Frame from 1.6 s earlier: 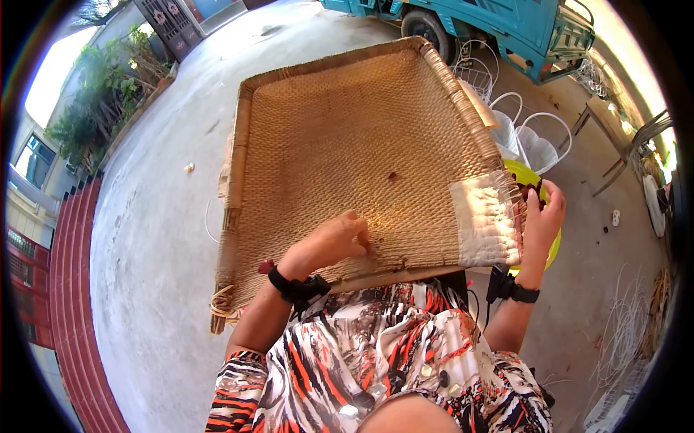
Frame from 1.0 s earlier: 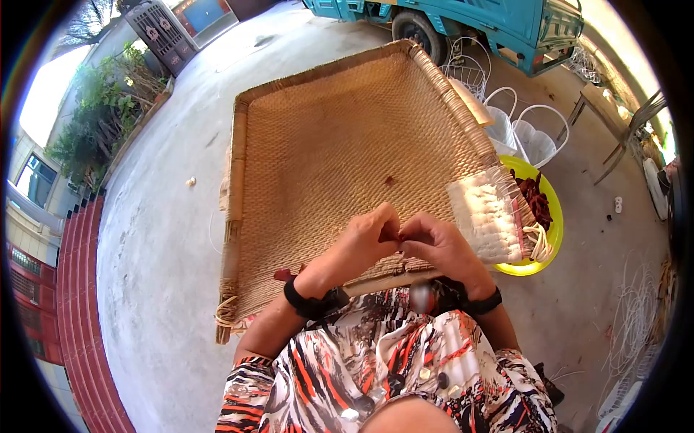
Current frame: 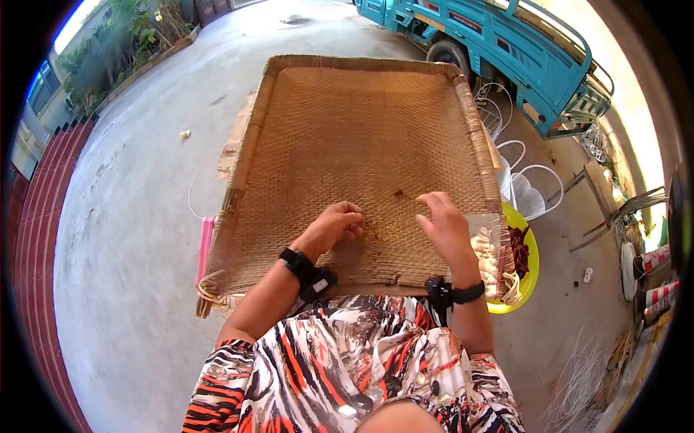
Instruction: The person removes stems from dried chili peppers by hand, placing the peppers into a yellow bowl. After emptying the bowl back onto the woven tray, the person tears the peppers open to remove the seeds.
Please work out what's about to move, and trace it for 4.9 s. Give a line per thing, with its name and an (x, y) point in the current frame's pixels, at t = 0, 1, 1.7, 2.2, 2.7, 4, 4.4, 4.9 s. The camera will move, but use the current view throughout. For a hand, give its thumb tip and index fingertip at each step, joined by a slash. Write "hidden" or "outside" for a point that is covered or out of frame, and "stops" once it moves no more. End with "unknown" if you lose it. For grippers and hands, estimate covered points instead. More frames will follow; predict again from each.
yellow plastic bowl: (516, 258) (516, 258) (516, 258) (516, 258) (511, 261) (436, 137) (391, 110) (408, 92)
small chili scrap: (398, 194) (363, 225) hidden hidden hidden hidden hidden hidden
left hand: (362, 214)/(362, 213) (358, 210)/(360, 211) (358, 210)/(359, 211) (357, 211)/(358, 212) (357, 211)/(358, 213) (338, 190)/(330, 181) (324, 190)/(312, 183) (315, 192)/(305, 176)
right hand: (421, 216)/(422, 201) (369, 249)/(366, 240) (515, 221)/(519, 220) (536, 267)/(545, 260) (509, 294)/(502, 298) (501, 191)/(512, 170) (477, 163)/(489, 135) (503, 175)/(519, 145)

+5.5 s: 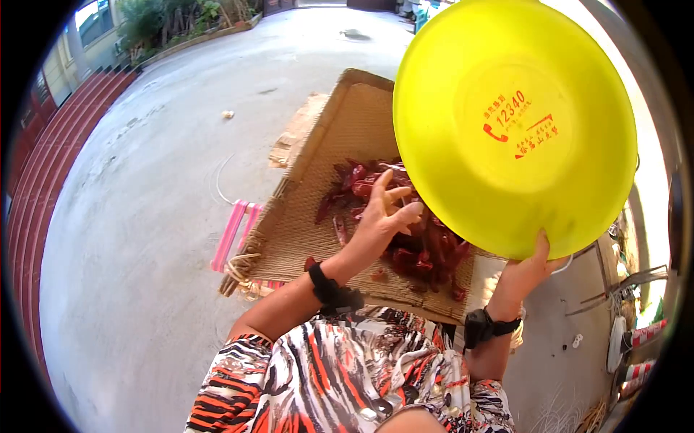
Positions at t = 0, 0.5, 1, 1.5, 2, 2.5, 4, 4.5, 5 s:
yellow plastic bowl: (514, 128) (318, 78) (202, 211) (237, 230) (232, 215) stops
dried red chili pepper: hidden hidden hidden hidden hidden hidden (417, 200) (374, 187) (275, 169)
left hand: (416, 202)/(388, 172) (244, 157)/(257, 149) (182, 257)/(178, 252) (219, 277)/(220, 274) (318, 254)/(328, 231) (342, 229)/(349, 220) (384, 235)/(379, 230) (380, 200)/(377, 204) (322, 180)/(316, 167)
right hand: (538, 235)/(567, 226) (497, 230)/(486, 208) (512, 227)/(503, 216) (483, 231)/(479, 222) (447, 241)/(441, 235) (427, 267)/(422, 259) (433, 217)/(435, 204) (417, 226)/(416, 213) (424, 187)/(427, 176)

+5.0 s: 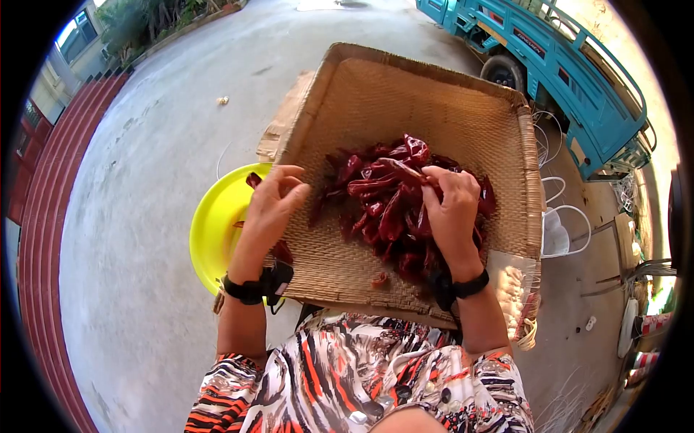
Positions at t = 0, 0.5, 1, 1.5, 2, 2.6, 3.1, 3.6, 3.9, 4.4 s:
dried red chili pepper: (406, 171) (357, 201) hidden hidden hidden hidden hidden hidden hidden hidden
dried red chili pepper: hidden hidden (423, 216) (388, 219) (233, 167) hidden hidden hidden hidden hidden
short dark red chili piece: (282, 251) (282, 251) (282, 251) (282, 251) (282, 251) (281, 253) (322, 226) hidden hidden hidden
dried red chili pepper: hidden hidden hidden hidden hidden (402, 209) (403, 216) (386, 224) (389, 235) hidden
left hand: (306, 186)/(300, 170) (353, 184)/(356, 189) (267, 167)/(270, 162) (386, 209)/(389, 213) (221, 170)/(230, 173) (284, 239)/(270, 233) (311, 231)/(317, 225) (336, 211)/(335, 190) (395, 251)/(401, 213) (307, 191)/(304, 180)
right hand: (424, 185)/(426, 172) (401, 245)/(400, 222) (421, 232)/(427, 205) (403, 243)/(407, 219) (392, 247)/(387, 221) (411, 226)/(412, 214) (418, 225)/(420, 214) (415, 224)/(411, 215) (403, 232)/(399, 220) (433, 223)/(432, 213)

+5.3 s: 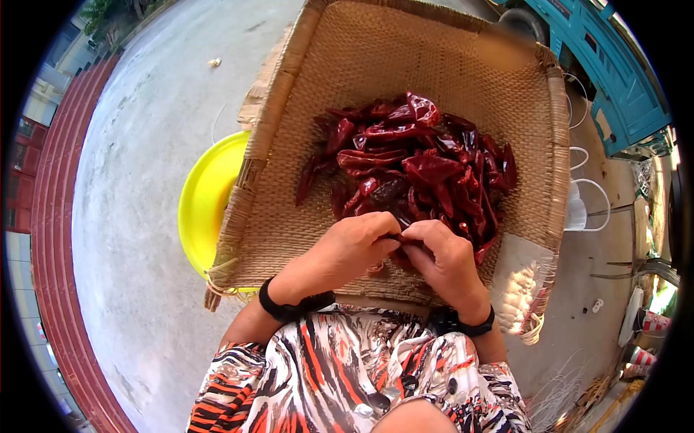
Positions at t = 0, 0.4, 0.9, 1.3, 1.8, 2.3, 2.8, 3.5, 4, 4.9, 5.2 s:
dried red chili pepper: (397, 240) (391, 216) (184, 172) hidden hidden hidden hidden hidden hidden hidden hidden
dried red chili pepper: (432, 168) (432, 168) (432, 168) (423, 177) (406, 212) (162, 155) hidden hidden hidden hidden hidden
wide glossy red chili: (422, 109) (422, 109) (422, 109) (422, 109) (422, 109) (422, 109) (422, 116) (379, 181) (216, 133) hidden hidden
dried red chili pepper: hidden hidden hidden hidden hidden hidden hidden (366, 152) (369, 156) (372, 209) (317, 145)
left hand: (396, 248)/(395, 235) (367, 206)/(367, 206) (203, 163)/(217, 151) (407, 202)/(399, 168) (399, 183)/(398, 200) (173, 162)/(192, 114) (322, 162)/(357, 132) (365, 166)/(373, 167) (206, 145)/(223, 116) (366, 184)/(371, 186) (282, 143)/(305, 133)
right hand: (407, 246)/(410, 234) (419, 237)/(423, 219) (454, 182)/(463, 156) (442, 188)/(450, 178) (431, 195)/(434, 189) (437, 193)/(438, 184) (433, 123)/(422, 100) (388, 198)/(394, 179) (392, 185)/(397, 159) (404, 214)/(401, 198) (438, 187)/(448, 165)

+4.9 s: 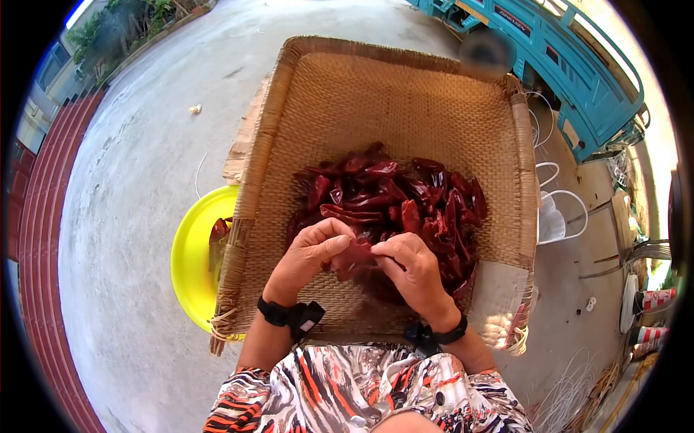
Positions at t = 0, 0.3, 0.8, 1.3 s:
dried red chili pepper: (352, 258) (301, 207) hidden hidden
bright red dried chili: (411, 215) (410, 215) (389, 231) (362, 260)
left hand: (345, 237)/(350, 237) (271, 207)/(289, 197) (323, 237)/(332, 201) (345, 244)/(352, 248)
right hand: (381, 259)/(377, 246) (409, 233)/(415, 214) (396, 239)/(401, 233) (368, 264)/(370, 250)

